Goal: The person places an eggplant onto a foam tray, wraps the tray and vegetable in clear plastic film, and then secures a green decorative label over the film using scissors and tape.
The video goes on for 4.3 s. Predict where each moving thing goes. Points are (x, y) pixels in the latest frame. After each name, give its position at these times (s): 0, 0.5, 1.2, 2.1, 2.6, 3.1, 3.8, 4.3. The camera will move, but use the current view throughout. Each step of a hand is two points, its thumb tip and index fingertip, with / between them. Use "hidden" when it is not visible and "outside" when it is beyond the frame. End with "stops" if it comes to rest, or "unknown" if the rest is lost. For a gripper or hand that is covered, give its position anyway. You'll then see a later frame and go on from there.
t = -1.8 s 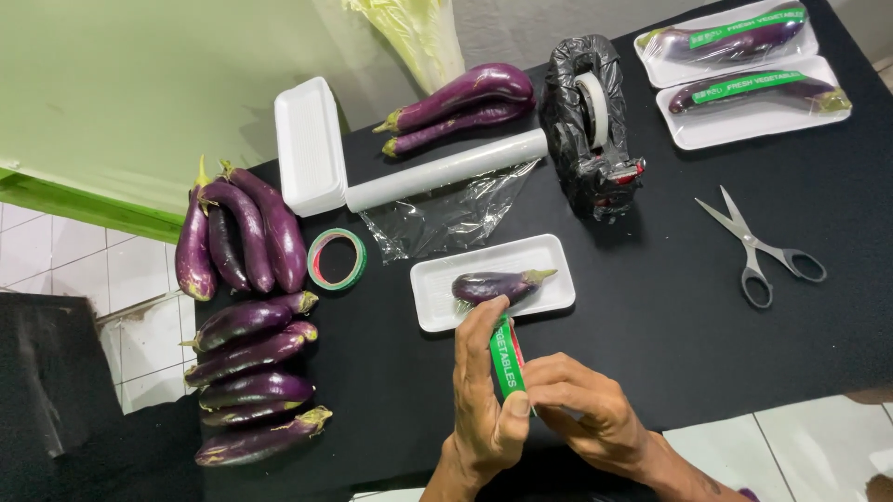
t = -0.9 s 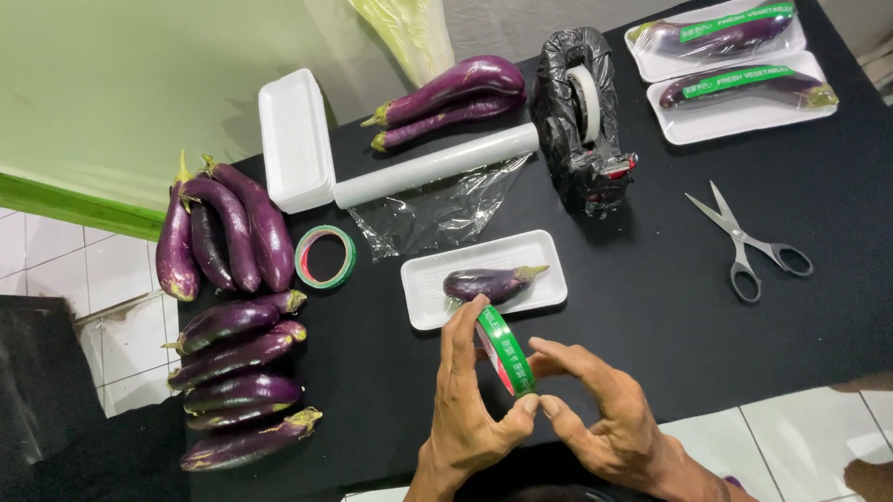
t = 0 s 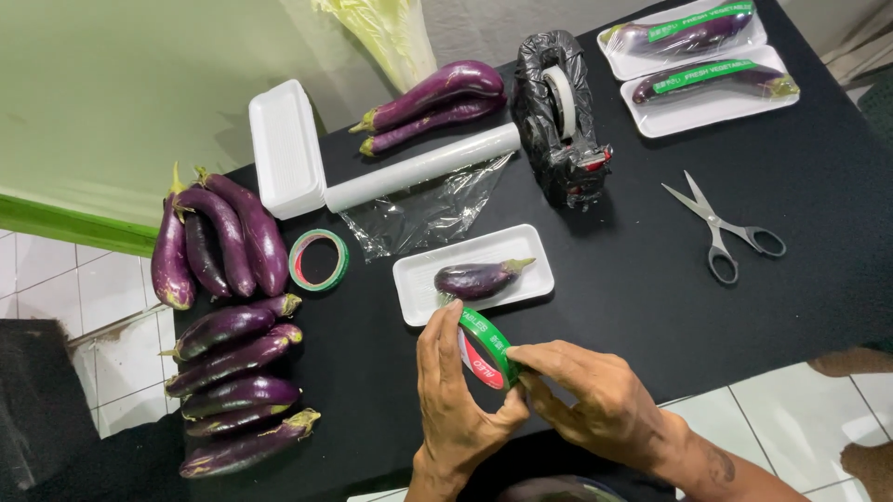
left hand: (522, 378)/(457, 305) (532, 397)/(458, 298) (531, 384)/(463, 321) (526, 380)/(470, 323) (530, 381)/(469, 320) (521, 379)/(466, 318) stops
right hand: (522, 380)/(511, 354) (535, 373)/(522, 349) (527, 393)/(526, 364) (526, 391)/(522, 364) (526, 389)/(535, 386) (519, 387)/(524, 356) (522, 386)/(520, 349) (517, 379)/(514, 362)

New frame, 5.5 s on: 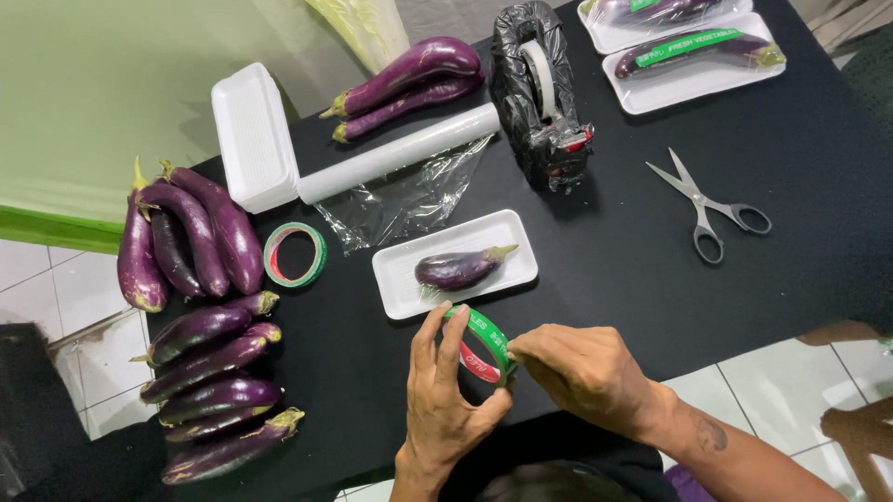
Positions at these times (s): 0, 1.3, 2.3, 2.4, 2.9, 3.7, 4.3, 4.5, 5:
green printed tape roll: (483, 347) (503, 364) (503, 388) (504, 391) (499, 379) (486, 360) (506, 391) (517, 402) (510, 420)
left hand: (500, 382)/(463, 310) (527, 412)/(492, 312) (526, 428)/(493, 312) (524, 435)/(504, 324) (518, 411)/(499, 320) (512, 381)/(481, 313) (535, 418)/(474, 313) (541, 433)/(516, 351) (542, 452)/(485, 340)
right hand: (521, 348)/(517, 356) (519, 351)/(528, 348) (520, 323)/(522, 323) (524, 315)/(526, 315) (527, 282)/(531, 280) (528, 286)/(529, 275) (516, 261)/(524, 269) (515, 251)/(524, 256) (512, 269)/(520, 275)

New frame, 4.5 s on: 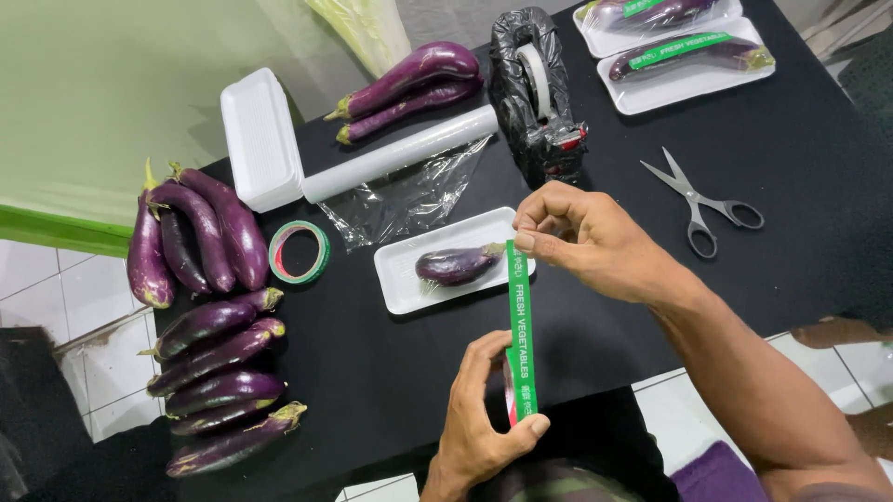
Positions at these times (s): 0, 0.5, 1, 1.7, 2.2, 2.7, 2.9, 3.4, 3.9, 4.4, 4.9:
green printed tape roll: (519, 386) (514, 404) (539, 411) (552, 422) (503, 405) (483, 391) (487, 387) (494, 376) (502, 386) (507, 394) (515, 398)
black-handled scissors: (695, 199) (695, 199) (695, 199) (695, 199) (692, 204) (626, 302) (604, 336) (548, 411) (553, 421) (546, 413) (599, 357)
left hand: (543, 416)/(517, 338) (543, 433)/(488, 327) (568, 440)/(524, 339) (576, 467)/(543, 342) (543, 438)/(485, 327) (520, 418)/(463, 314) (526, 414)/(464, 310) (530, 393)/(440, 304) (531, 410)/(467, 300) (533, 418)/(472, 299) (548, 433)/(489, 301)
right hand: (516, 239)/(525, 245) (513, 259)/(522, 265) (509, 260)/(518, 264) (518, 264)/(527, 281) (704, 245)/(720, 216) (665, 323)/(633, 296) (631, 382)/(596, 337) (525, 427)/(551, 408) (533, 430)/(535, 400) (539, 444)/(536, 407) (640, 400)/(604, 358)

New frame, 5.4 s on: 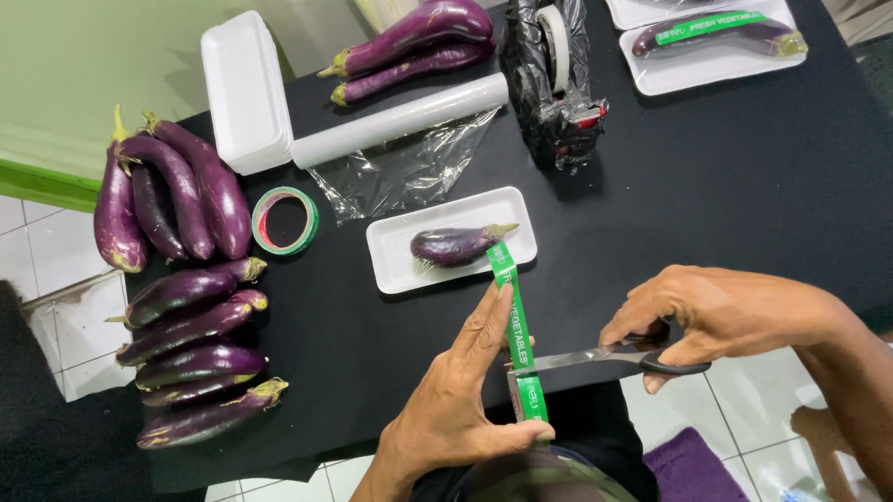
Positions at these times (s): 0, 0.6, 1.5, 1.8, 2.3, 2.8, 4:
green printed tape roll: (527, 397) (504, 370) (523, 334) (556, 305) (611, 254) stops
black-handled scissors: (608, 354) (644, 317) (688, 239) stops
green label strip: hidden (463, 287) (442, 268) (425, 263) (449, 261) (447, 275) (537, 298)
left hand: (551, 435)/(508, 291) (528, 403)/(458, 279) (549, 359)/(421, 267) (499, 356)/(396, 266) (458, 387)/(404, 267) (430, 393)/(400, 269) (504, 298)/(527, 271)
right hand: (629, 383)/(612, 375) (706, 345)/(660, 290) (692, 288)/(686, 268) (567, 362)/(561, 337) (508, 312)/(497, 272) (474, 296)/(463, 292) (567, 292)/(566, 310)

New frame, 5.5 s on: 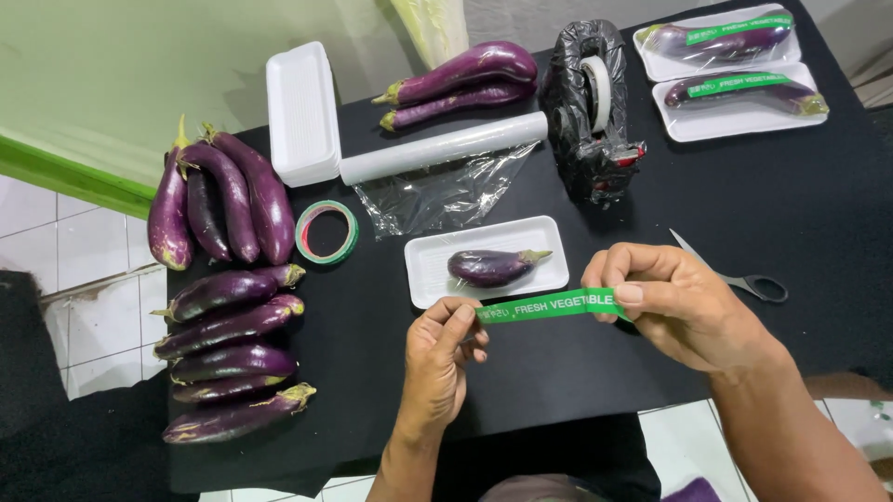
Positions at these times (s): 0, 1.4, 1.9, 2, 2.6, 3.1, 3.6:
wrapped foam tray with eggplant: (486, 262) (486, 262) (486, 262) (486, 262) (486, 262) (489, 260) (736, 176)
green label strip: (548, 305) (487, 268) (493, 263) (493, 263) (493, 263) (492, 265) (753, 189)
left hand: (470, 308)/(480, 309) (437, 276)/(435, 283) (443, 296)/(425, 264) (490, 312)/(481, 266) (501, 318)/(461, 269) (431, 315)/(397, 285) (464, 345)/(444, 312)
right hand: (613, 292)/(631, 308) (537, 252)/(545, 264) (558, 250)/(546, 226) (505, 301)/(488, 261) (502, 313)/(527, 253) (565, 263)/(561, 253) (872, 171)/(855, 172)

